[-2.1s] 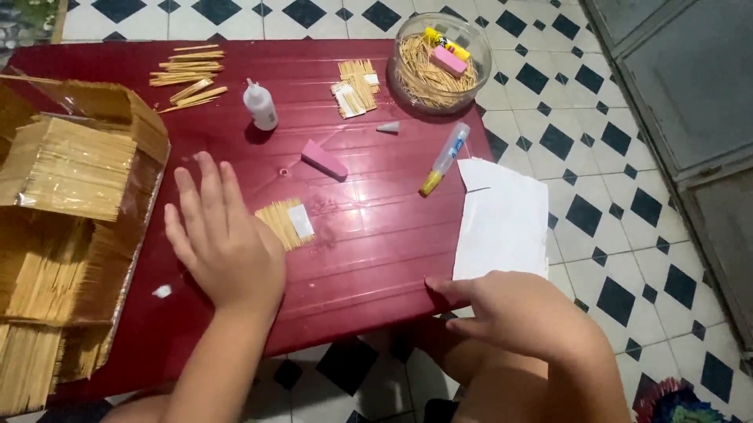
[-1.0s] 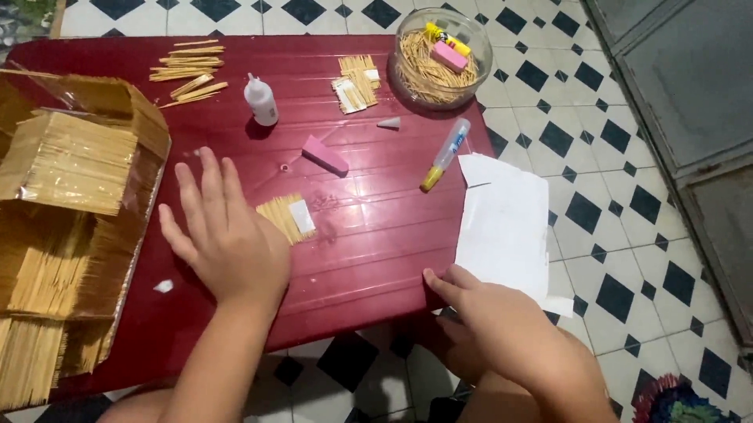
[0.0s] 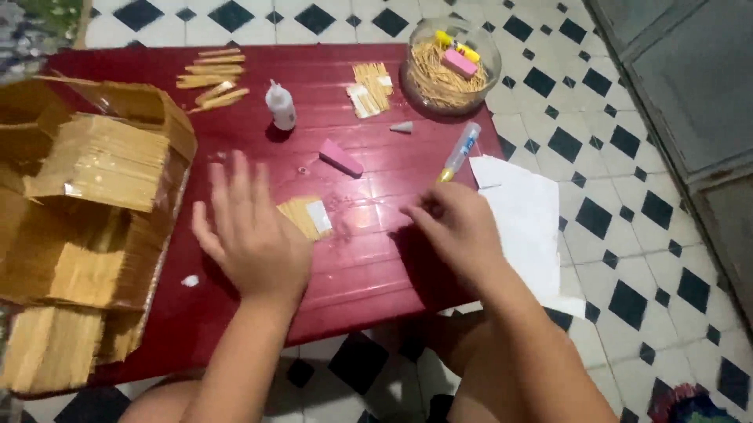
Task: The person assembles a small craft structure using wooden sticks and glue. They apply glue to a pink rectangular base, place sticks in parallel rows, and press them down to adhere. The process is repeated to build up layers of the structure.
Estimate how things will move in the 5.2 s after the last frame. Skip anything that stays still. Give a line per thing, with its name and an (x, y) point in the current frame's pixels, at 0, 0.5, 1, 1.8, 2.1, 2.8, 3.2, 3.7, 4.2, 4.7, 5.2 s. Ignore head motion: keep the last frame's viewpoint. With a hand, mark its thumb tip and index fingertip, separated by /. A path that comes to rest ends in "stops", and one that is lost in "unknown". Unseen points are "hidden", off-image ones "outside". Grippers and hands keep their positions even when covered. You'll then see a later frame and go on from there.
bunch of loose toothpicks: hidden hidden hidden hidden hidden hidden (428, 59) (438, 40) (460, 12) (374, 52) (340, 128)
left hand: (258, 209)/(258, 163) (259, 210)/(255, 171) (257, 211)/(250, 178) (255, 214)/(254, 179) (256, 209)/(249, 176) (256, 209)/(249, 176) (258, 212)/(251, 177) (259, 215)/(256, 180) stops
right hand: (405, 204)/(421, 210) (391, 125)/(388, 115) (389, 137)/(387, 125) (464, 80)/(458, 85) (461, 82)/(458, 96) (454, 97)/(457, 99) (452, 96)/(459, 95) (458, 73)/(470, 85) (475, 48)/(467, 54) (402, 84)/(405, 94) (368, 138)/(395, 143)

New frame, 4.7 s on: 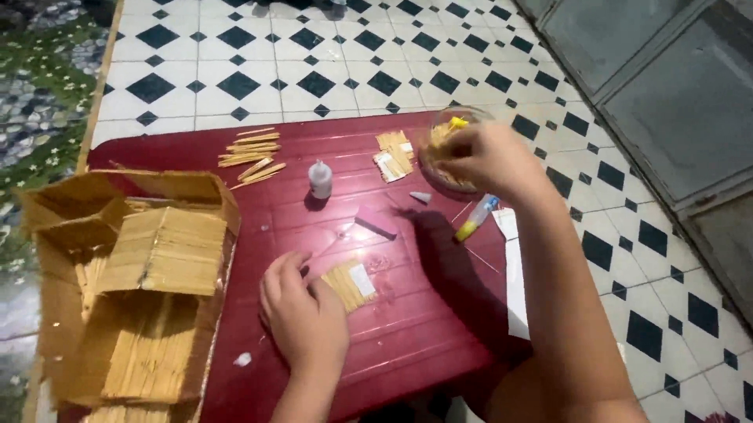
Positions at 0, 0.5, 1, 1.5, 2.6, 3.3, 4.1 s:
bunch of loose toothpicks: (440, 150) (397, 207) (422, 207) stops
right hand: (442, 163)/(444, 171) (404, 207)/(432, 212) (472, 199)/(476, 206) (468, 216)/(460, 214) (437, 248)/(442, 253) (488, 259)/(494, 263) (407, 226)/(406, 220)

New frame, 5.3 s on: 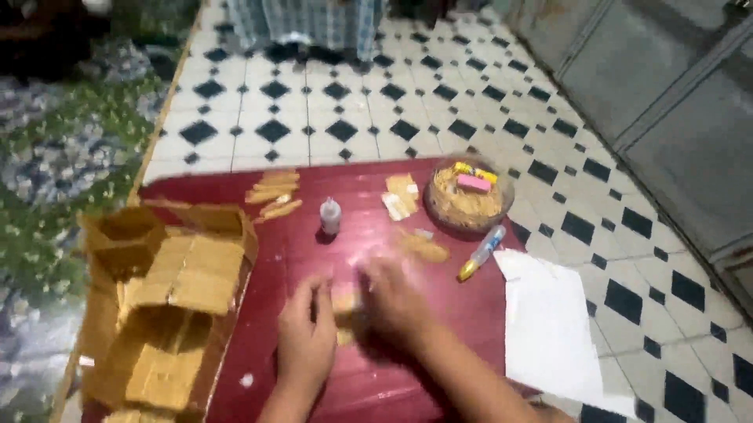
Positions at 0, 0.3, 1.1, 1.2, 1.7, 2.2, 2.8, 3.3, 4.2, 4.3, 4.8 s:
pink rectangular block: (351, 270) (332, 288) (351, 266) (339, 271) (327, 284) (322, 293) (335, 274) (321, 282) (318, 286) (342, 259) (335, 271)
left hand: (323, 291)/(333, 282) (325, 305)/(326, 288) (326, 292)/(336, 293) (329, 292)/(339, 296) (324, 296)/(336, 296) (316, 289)/(328, 293) (317, 289)/(329, 291) (328, 299)/(332, 284) (321, 294)/(327, 287) (318, 291)/(330, 293) (319, 291)/(332, 293)
right hand: (370, 283)/(362, 266) (351, 296)/(349, 282) (360, 287)/(362, 256) (353, 288)/(358, 256) (342, 307)/(347, 275) (343, 308)/(350, 284) (358, 286)/(348, 263) (342, 296)/(344, 265) (348, 298)/(343, 278) (360, 287)/(355, 268) (357, 284)/(352, 280)

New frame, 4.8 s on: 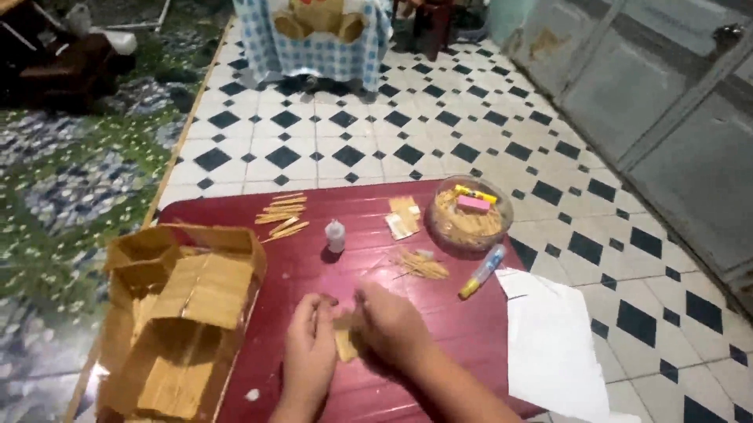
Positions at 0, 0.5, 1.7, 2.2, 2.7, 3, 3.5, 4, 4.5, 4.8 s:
pink rectangular block: (341, 287) (388, 250) (337, 286) (346, 283) (364, 270) (361, 269) (362, 266) (356, 274) (346, 282) (365, 265)
right hand: (361, 298)/(357, 294) (400, 259)/(381, 276) (359, 297)/(349, 281) (365, 298)/(359, 281) (369, 291)/(371, 281) (367, 297)/(369, 275) (368, 292)/(366, 284) (357, 303)/(370, 292) (359, 301)/(363, 287) (371, 290)/(370, 283)

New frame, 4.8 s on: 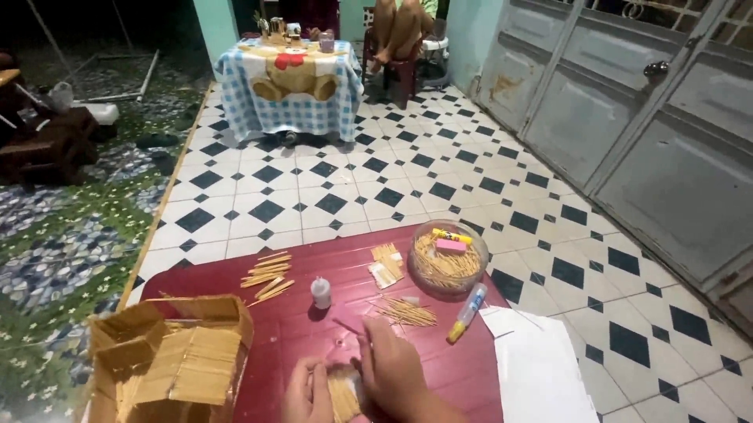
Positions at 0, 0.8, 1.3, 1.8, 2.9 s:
pink rectangular block: (349, 321) (331, 336) (320, 353) (319, 355) (317, 360)
right hand: (357, 346)/(356, 338) (337, 356)/(350, 337) (335, 368)/(339, 350) (338, 372)/(328, 339) (338, 371)/(331, 342)

